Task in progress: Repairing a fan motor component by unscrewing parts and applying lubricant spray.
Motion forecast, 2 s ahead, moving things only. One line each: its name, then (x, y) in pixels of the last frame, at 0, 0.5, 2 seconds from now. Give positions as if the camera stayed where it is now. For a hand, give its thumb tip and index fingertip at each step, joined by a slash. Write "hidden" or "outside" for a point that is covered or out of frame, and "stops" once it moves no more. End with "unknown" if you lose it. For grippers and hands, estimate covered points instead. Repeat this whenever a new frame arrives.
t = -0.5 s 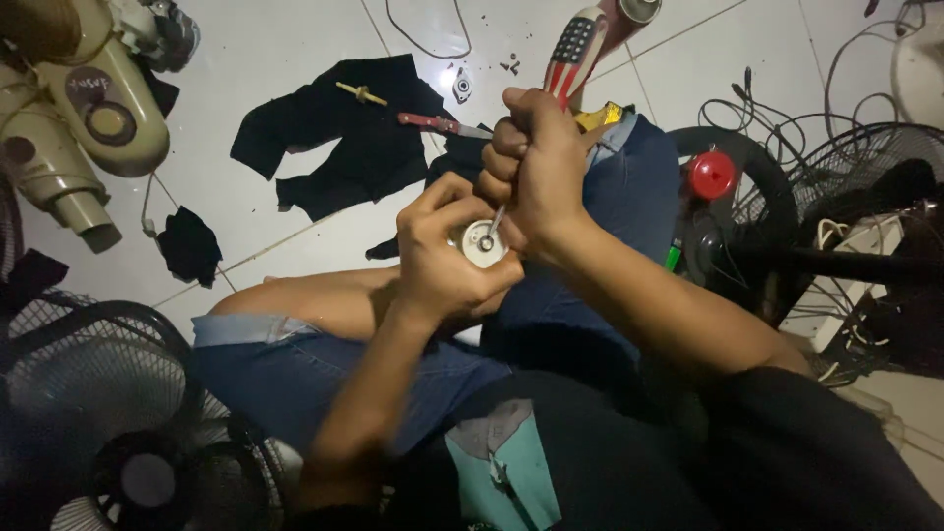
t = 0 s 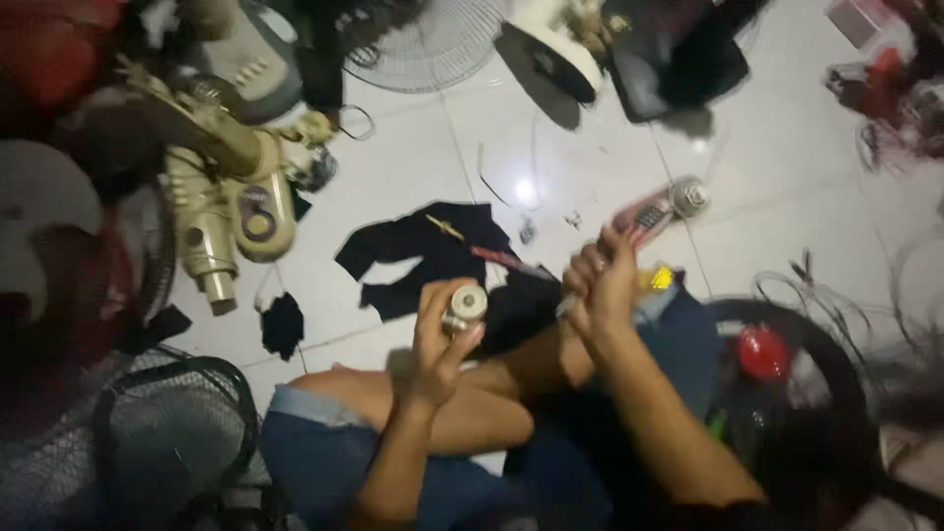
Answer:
white plastic fan gearbox housing: (465, 308) (487, 211) (504, 343)
screwdriver with American flag handle: (619, 248) (555, 210) (576, 307)
left hand: (485, 329)/(473, 289) (478, 227)/(471, 177) (331, 354)/(290, 329)
right hand: (603, 221)/(611, 247) (480, 257)/(527, 239) (494, 367)/(544, 339)

